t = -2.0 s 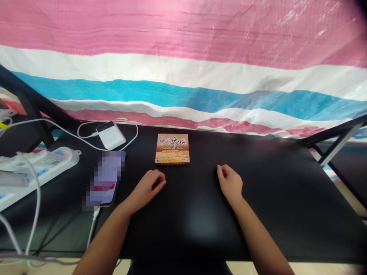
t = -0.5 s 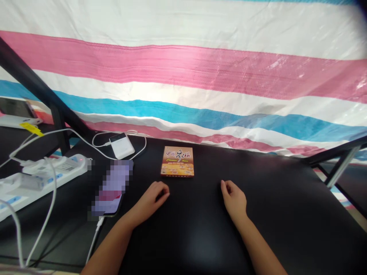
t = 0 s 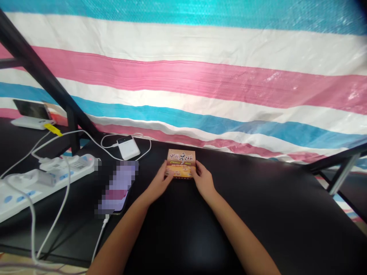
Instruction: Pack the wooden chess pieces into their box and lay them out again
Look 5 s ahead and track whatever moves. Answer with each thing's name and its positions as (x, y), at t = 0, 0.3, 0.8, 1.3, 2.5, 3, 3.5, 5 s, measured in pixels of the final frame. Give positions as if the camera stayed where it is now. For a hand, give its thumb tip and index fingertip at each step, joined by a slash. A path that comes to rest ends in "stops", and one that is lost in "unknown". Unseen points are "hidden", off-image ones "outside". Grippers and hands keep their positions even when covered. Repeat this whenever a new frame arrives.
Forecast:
printed chess box lid: (181, 163) (191, 181) (202, 195) (191, 165) (177, 156) (173, 152) stops
square chess box tray: hidden hidden hidden (201, 196) (201, 196) (201, 196) (201, 196) (222, 194)
left hand: (172, 171)/(167, 160) (181, 201)/(177, 176) (185, 214)/(191, 192) (174, 181)/(175, 166) (173, 168)/(175, 169) (178, 165)/(181, 165) (170, 183)/(175, 180) (167, 186)/(171, 184)
right hand: (192, 168)/(194, 160) (203, 191)/(206, 177) (218, 208)/(221, 191) (222, 183)/(220, 171) (224, 188)/(223, 186) (222, 190)/(220, 187) (219, 190)/(218, 192) (213, 176)/(216, 176)

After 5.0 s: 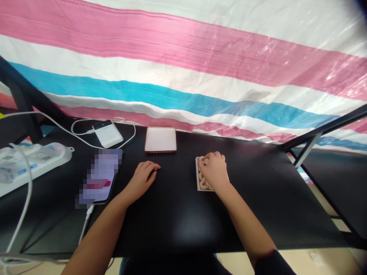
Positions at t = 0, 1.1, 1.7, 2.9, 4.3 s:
round wooden chess piece: hidden (205, 168) (159, 171) stops
left hand: (156, 172)/(160, 169) (151, 169)/(154, 165) (150, 171)/(155, 166) (150, 170)/(155, 165) (154, 170)/(159, 160)
right hand: (202, 159)/(205, 159) (202, 169)/(201, 166) (157, 172)/(161, 170) (202, 162)/(205, 162) (201, 170)/(204, 171)

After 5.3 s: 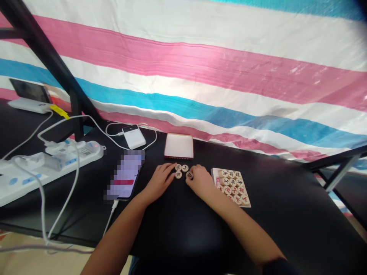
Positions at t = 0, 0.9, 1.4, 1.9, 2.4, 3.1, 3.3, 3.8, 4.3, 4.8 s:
round wooden chess piece: hidden hidden hidden hidden hidden (225, 174) (195, 179) (192, 176) stops
left hand: (174, 174)/(177, 165) (174, 174)/(175, 164) (174, 174)/(175, 164) (165, 168)/(168, 165) (166, 171)/(170, 167) (167, 172)/(170, 167) (167, 172)/(170, 167) (172, 175)/(175, 166) (173, 174)/(175, 166) (168, 171)/(171, 166)
right hand: (190, 176)/(191, 175) (224, 175)/(225, 171) (224, 176)/(223, 173) (193, 170)/(192, 166) (201, 171)/(200, 165) (220, 174)/(223, 172) (197, 180)/(198, 176) (191, 178)/(194, 166) (192, 176)/(192, 167) (222, 172)/(221, 168)

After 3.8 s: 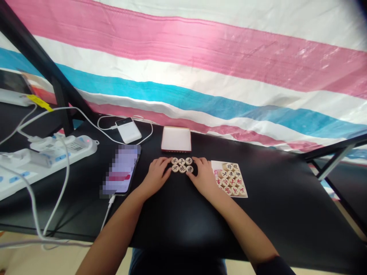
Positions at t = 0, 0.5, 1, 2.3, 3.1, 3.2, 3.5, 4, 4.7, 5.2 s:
round wooden chess piece: hidden hidden (227, 165) (195, 161) stops
round wooden chess piece: hidden hidden hidden hidden (208, 167) (198, 170) stops
left hand: (170, 168)/(172, 159) (170, 168)/(173, 159) (166, 164)/(168, 160) stops
right hand: (190, 171)/(192, 159) (190, 169)/(190, 160) (220, 165)/(219, 161) (198, 162)/(198, 159) (210, 169)/(211, 167) (200, 170)/(201, 169) (200, 172)/(201, 169) (199, 165)/(197, 161) (222, 173)/(222, 173) (193, 178)/(191, 172)

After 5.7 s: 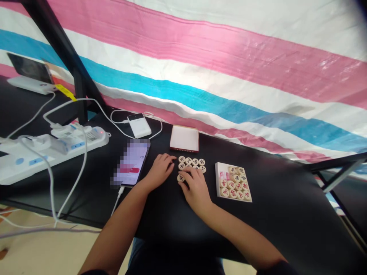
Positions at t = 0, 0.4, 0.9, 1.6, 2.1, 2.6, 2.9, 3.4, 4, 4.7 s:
round wooden chess piece: hidden hidden hidden (233, 171) (190, 177) stops
round wooden chess piece: hidden hidden hidden hidden hidden hidden (241, 173) (215, 173) (196, 177) (196, 177)
round wooden chess piece: hidden hidden hidden hidden hidden hidden hidden hidden (239, 175) (205, 176)
right hand: (184, 182)/(178, 176) (185, 180)/(179, 175) (235, 172)/(235, 170) (231, 170)/(236, 171) (191, 181)/(193, 175) (217, 172)/(218, 168) (241, 171)/(244, 170) (216, 173)/(218, 174) (230, 174)/(232, 171) (208, 177)/(211, 174)

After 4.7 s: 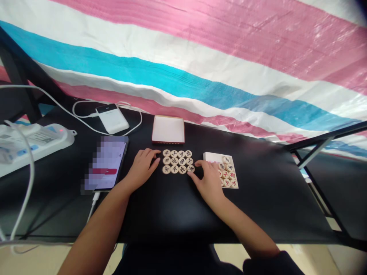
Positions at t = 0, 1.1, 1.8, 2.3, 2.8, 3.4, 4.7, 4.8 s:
round wooden chess piece: hidden (211, 164) (164, 180) stops
left hand: (158, 159)/(160, 154) (158, 160)/(160, 154) (158, 160)/(159, 152) (170, 169)/(174, 155) unknown
right hand: (194, 169)/(197, 165) (209, 165)/(210, 163) (188, 166)/(187, 162) (176, 169)/(175, 154) (175, 169)/(174, 154) (177, 176)/(173, 162) (187, 184)/(181, 169) (187, 179)/(181, 165)

